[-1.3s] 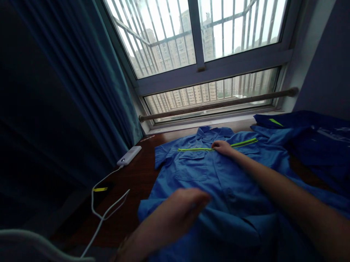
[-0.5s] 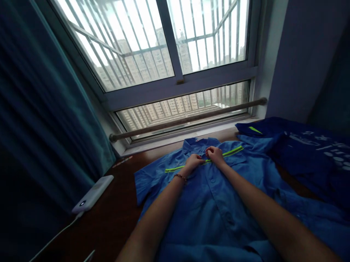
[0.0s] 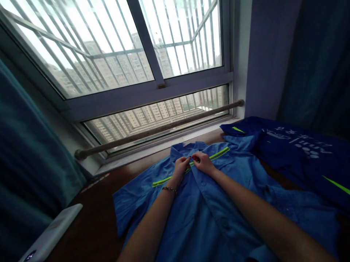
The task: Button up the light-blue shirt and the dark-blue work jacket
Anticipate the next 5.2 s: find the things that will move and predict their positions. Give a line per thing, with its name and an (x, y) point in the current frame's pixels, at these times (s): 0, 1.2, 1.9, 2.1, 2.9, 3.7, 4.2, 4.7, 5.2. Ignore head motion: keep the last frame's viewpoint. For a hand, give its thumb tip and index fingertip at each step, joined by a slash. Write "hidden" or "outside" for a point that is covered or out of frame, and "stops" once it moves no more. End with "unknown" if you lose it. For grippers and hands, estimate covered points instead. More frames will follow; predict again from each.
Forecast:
light-blue short-sleeved shirt: (207, 200) (205, 202) (204, 200) (203, 199) (206, 198) (207, 198) (208, 197) (207, 191) (209, 192)
left hand: (191, 158)/(190, 161) (192, 160)/(188, 161) (191, 160)/(188, 161) (191, 161)/(187, 162) (190, 159)/(187, 162) (195, 161)/(193, 161) (195, 166)/(191, 159) (203, 166)/(202, 167) (197, 166)/(194, 167)
right hand: (195, 160)/(192, 159) (194, 164)/(192, 164) (195, 164)/(190, 163) (194, 164)/(191, 163) (192, 163)/(191, 164) (196, 162)/(191, 156) (206, 147)/(204, 147) (200, 145)/(200, 145) (193, 170)/(190, 171)

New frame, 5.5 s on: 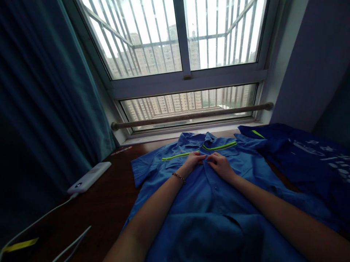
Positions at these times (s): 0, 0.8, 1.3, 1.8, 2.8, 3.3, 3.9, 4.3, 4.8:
left hand: (207, 157)/(205, 158) (209, 156)/(207, 157) (205, 165)/(210, 158) (195, 160)/(198, 160) (207, 157)/(203, 160) stops
right hand: (209, 162)/(207, 160) (209, 160)/(209, 161) (211, 159)/(211, 159) (220, 147)/(222, 148) (210, 163)/(207, 162) (210, 163)/(208, 160) (210, 161)/(207, 158) (209, 162)/(207, 161) (210, 164)/(209, 163)

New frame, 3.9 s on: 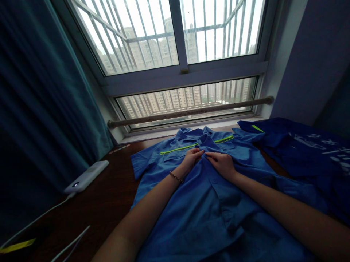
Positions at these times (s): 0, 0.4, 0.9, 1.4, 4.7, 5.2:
light-blue short-sleeved shirt: (209, 180) (209, 180) (209, 180) (209, 180) (205, 187) (207, 188)
right hand: (209, 158)/(205, 154) (208, 159)/(205, 158) (208, 160)/(208, 159) (210, 161)/(210, 157) (210, 179)/(213, 178) (214, 184)/(215, 179)

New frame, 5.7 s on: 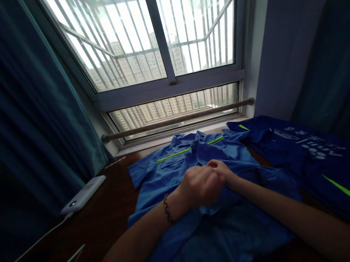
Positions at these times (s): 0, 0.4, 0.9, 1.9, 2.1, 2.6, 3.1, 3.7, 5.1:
light-blue short-sleeved shirt: (205, 178) (206, 184) (204, 189) (204, 189) (204, 188) (207, 188) (205, 188) (205, 189) (209, 187)
left hand: (209, 170)/(206, 177) (205, 165)/(202, 170) (202, 169)/(199, 172) (204, 173)/(200, 178) (205, 175)/(201, 180) (209, 179)/(209, 171) (202, 168)/(201, 169) (202, 168)/(199, 170) (192, 203)/(194, 165)
right hand: (206, 171)/(207, 168) (205, 169)/(205, 166) (204, 172)/(203, 172) (206, 174)/(208, 178) (207, 174)/(209, 176) (215, 154)/(216, 157) (207, 168)/(207, 170) (203, 178)/(198, 177) unknown

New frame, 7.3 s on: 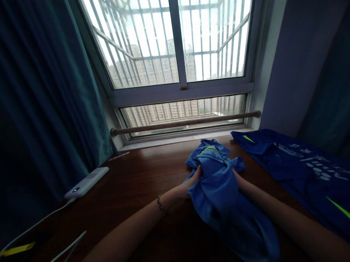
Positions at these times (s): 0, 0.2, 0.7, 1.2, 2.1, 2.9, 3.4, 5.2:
light-blue short-sleeved shirt: hidden (211, 187) (156, 151) (132, 164) (125, 163) (117, 167) stops
dark-blue work jacket: (302, 166) (302, 166) (302, 166) (302, 166) (308, 173) (277, 169) (241, 172) (208, 207)

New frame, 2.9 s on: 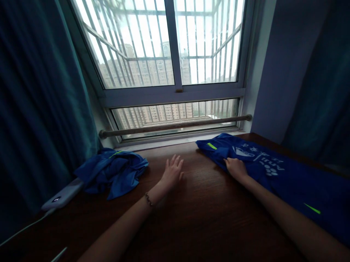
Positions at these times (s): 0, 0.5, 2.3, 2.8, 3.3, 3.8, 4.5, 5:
dark-blue work jacket: (268, 171) (235, 175) (202, 216) (204, 219) (206, 223) (201, 245) (207, 234) (206, 215)
left hand: (182, 172)/(184, 161) (191, 182)/(191, 172) (143, 221)/(151, 222) unknown
right hand: (225, 160)/(228, 165) (207, 174)/(210, 179) (286, 231)/(270, 204) unknown

